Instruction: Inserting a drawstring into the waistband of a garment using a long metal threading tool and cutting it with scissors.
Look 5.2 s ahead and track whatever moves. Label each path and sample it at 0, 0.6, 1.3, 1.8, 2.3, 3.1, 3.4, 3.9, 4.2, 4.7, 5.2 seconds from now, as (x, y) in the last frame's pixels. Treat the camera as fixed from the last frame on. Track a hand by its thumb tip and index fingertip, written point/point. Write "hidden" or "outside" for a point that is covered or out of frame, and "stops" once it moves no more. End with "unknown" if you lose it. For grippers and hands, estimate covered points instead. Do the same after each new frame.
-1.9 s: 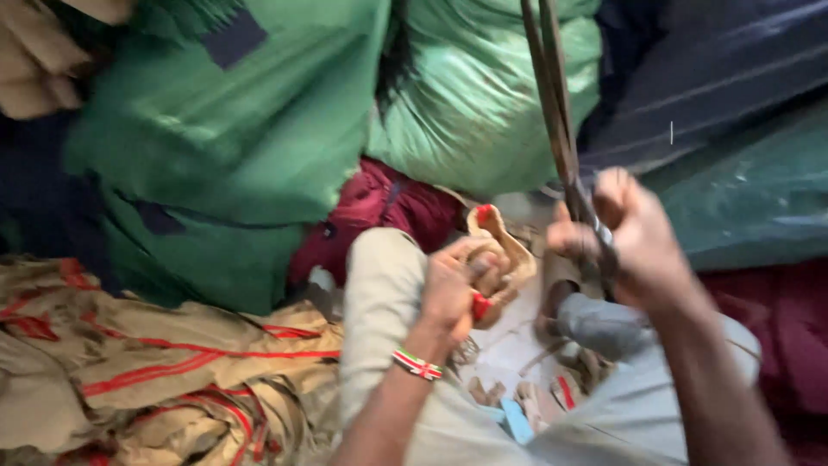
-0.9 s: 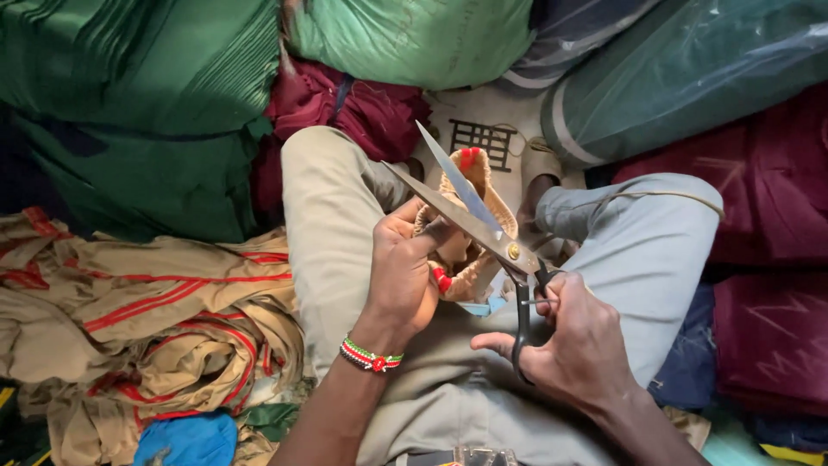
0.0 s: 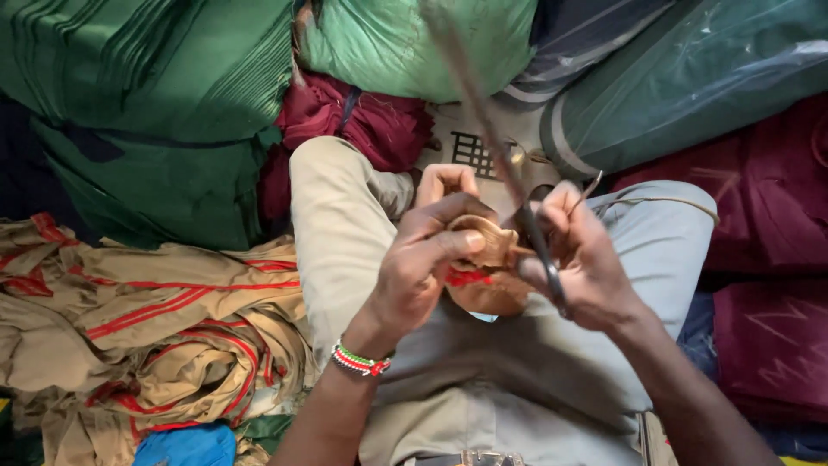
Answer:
large black-handled scissors: (512, 179) (603, 140) (551, 237) (539, 276) (540, 270) (465, 378) stops
tan trousers with red stripes: (486, 265) (517, 264) (493, 292) (494, 281) (488, 280) (512, 218) (522, 258) (519, 277) (517, 281) (508, 283) (516, 290)
long metal threading tool: (586, 193) (673, 181) (626, 247) (600, 282) hidden hidden (590, 240) (574, 249) (571, 251) (569, 245) (519, 238)
tan drawstring cord: (653, 201) (653, 201) (653, 201) (653, 201) (653, 201) (590, 298) (642, 173) (619, 167) (619, 165) (653, 167) (611, 167)
left hand: (473, 239)/(498, 232) (506, 276)/(507, 248) (475, 258)/(478, 245) (479, 270)/(482, 243) (462, 247)/(464, 223) (477, 199)/(504, 190) (500, 269)/(549, 220) (490, 289)/(559, 244) (477, 272)/(564, 239) (504, 282)/(560, 236) (512, 253)/(517, 237)
right hand: (525, 269)/(558, 234) (572, 238)/(602, 214) (532, 324)/(589, 297) (515, 383)/(575, 329) (534, 368)/(584, 331) (641, 341)/(611, 325) (602, 254)/(593, 245) (581, 260)/(582, 267) (585, 263)/(587, 260) (543, 258)/(568, 243) (512, 259)/(505, 232)

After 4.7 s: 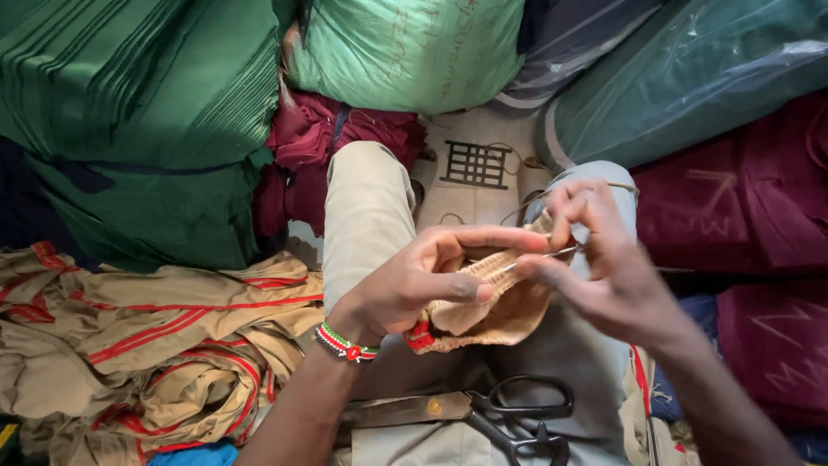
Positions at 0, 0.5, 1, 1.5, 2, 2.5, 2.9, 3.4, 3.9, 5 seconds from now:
tan trousers with red stripes: (492, 298) (503, 303) (503, 271) (520, 262) (519, 255) (527, 248) (540, 227) (516, 257) (503, 280) (531, 243)
long metal threading tool: (550, 255) (502, 251) hidden hidden hidden hidden hidden hidden hidden hidden
tan drawstring cord: (608, 185) (576, 183) (587, 178) (584, 170) (586, 173) (583, 172) (604, 205) (588, 174) (581, 182) (583, 187)
left hand: (485, 299)/(538, 248) (494, 267)/(499, 251) (482, 243)/(500, 232) (497, 250)/(500, 235) (475, 254)/(491, 236) (521, 245)/(491, 252) (500, 221)/(516, 215) (469, 237)/(496, 217) (495, 253)/(509, 235) (455, 225)/(470, 229)
right hand: (526, 270)/(549, 253) (497, 272)/(489, 245) (491, 252)/(495, 206) (519, 235)/(521, 216) (531, 224)/(532, 222) (685, 199)/(519, 191) (594, 254)/(586, 196) (546, 229)/(534, 203) (516, 249)/(504, 227) (662, 238)/(656, 238)

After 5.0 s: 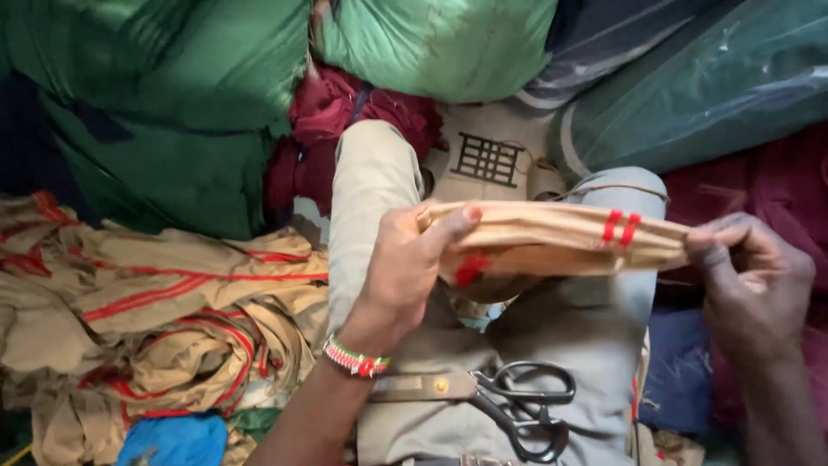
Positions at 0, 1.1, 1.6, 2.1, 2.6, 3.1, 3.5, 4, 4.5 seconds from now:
tan trousers with red stripes: (550, 239) (536, 246) (529, 251) (524, 264) (518, 247) (533, 256) (521, 225) (527, 217) (526, 240)
tan drawstring cord: (608, 186) (619, 180) (608, 177) (602, 172) (603, 164) (607, 170) (615, 169) (609, 164) (631, 176)
left hand: (477, 216)/(491, 221) (488, 224)/(513, 202) (508, 237)/(517, 229) (501, 251)/(515, 240) (484, 251)/(510, 230) (532, 248)/(507, 265) (444, 205)/(455, 208) (441, 211)/(453, 231) (497, 197)/(510, 184)
right hand: (683, 244)/(677, 244) (556, 220)/(546, 193) (537, 226)/(526, 198) (530, 228)/(526, 213) (533, 219)/(548, 213) (616, 211)/(535, 219) (634, 201)/(642, 207) (623, 214)/(642, 167) (557, 199)/(550, 181)

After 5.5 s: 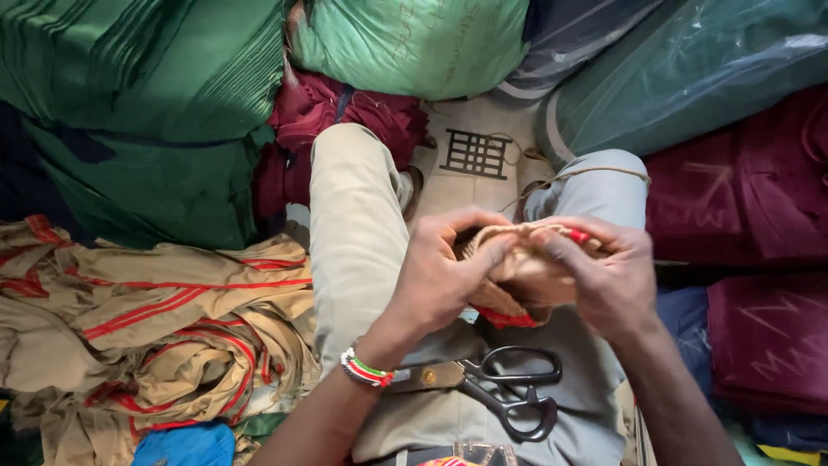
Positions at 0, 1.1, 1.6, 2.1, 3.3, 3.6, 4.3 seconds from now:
tan trousers with red stripes: (524, 272) (519, 289) (481, 222) (530, 228) (433, 188) (515, 253) (494, 229)
long metal threading tool: hidden hidden hidden (605, 207) (577, 198) (571, 196) (580, 192)
tan drawstring cord: (593, 170) (595, 165) (590, 171) (607, 173) (403, 124) (408, 135) (421, 162)
left hand: (506, 246)/(519, 233) (502, 237)/(514, 236) (503, 192)/(511, 182) (536, 255)/(525, 215) (461, 244)/(470, 237) (470, 259)/(504, 229) (397, 147)/(413, 133)
right hand: (534, 239)/(530, 224) (537, 231)/(548, 246) (510, 224)/(504, 207) (574, 210)/(538, 201) (628, 213)/(624, 210) (550, 252)/(579, 238) (559, 227)/(587, 232)

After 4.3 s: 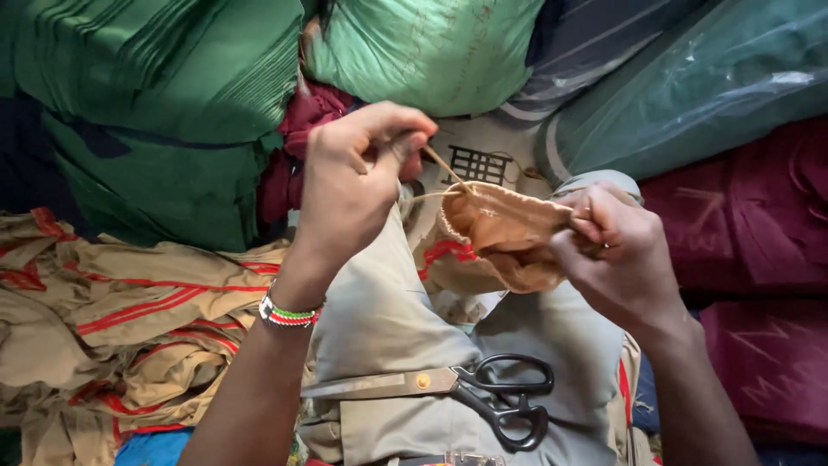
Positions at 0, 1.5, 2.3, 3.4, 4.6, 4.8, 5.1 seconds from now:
large black-handled scissors: (433, 381) (433, 381) (476, 324) (431, 338) hidden hidden hidden
tan trousers with red stripes: (505, 237) (545, 170) (494, 183) (494, 183) (493, 228) (492, 209) (524, 75)
long metal threading tool: (589, 207) (618, 268) hidden hidden hidden hidden hidden
tan drawstring cord: (442, 166) (462, 136) (387, 175) (383, 253) hidden hidden hidden
left hand: (420, 150)/(438, 138) (467, 113)/(478, 139) (337, 199)/(350, 219) (302, 239)/(319, 243) unknown
right hand: (566, 239)/(593, 245) (650, 204)/(617, 207) (557, 440)/(546, 344) (516, 399)/(540, 341) (538, 236)/(549, 220) (544, 218)/(559, 202) (608, 102)/(626, 91)

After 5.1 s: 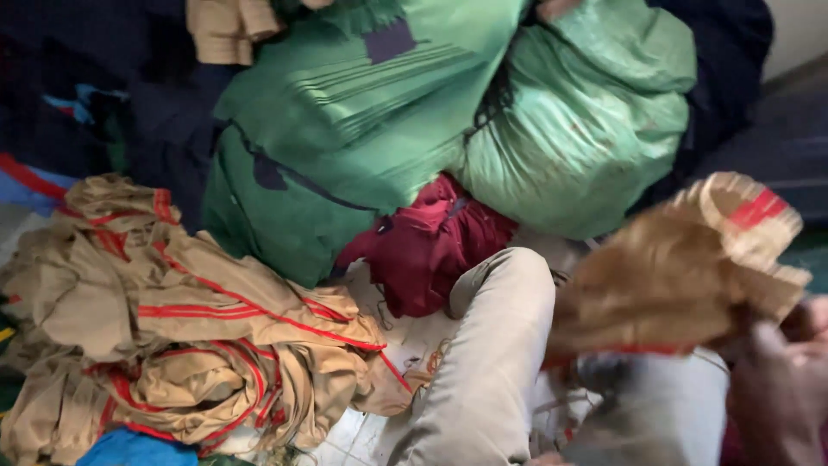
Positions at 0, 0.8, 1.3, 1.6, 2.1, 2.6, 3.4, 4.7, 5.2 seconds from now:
tan trousers with red stripes: (679, 272) (530, 277) (558, 298) (458, 273) (503, 118) (626, 74) (626, 74) hidden hidden
long metal threading tool: hidden (558, 391) (591, 364) (655, 377) (744, 394) (729, 414) (713, 393) (633, 415) (620, 415)
tan drawstring cord: hidden (425, 289) (455, 321) (569, 340) (717, 365) (715, 367) (708, 373) (630, 416) (616, 418)
right hand: (747, 319)/(769, 319) (540, 395)/(579, 395) (592, 371)/(599, 382) outside (747, 413)/(751, 419) (737, 413)/(720, 418) (708, 415)/(680, 378) (628, 420)/(622, 399) (624, 422)/(612, 416)

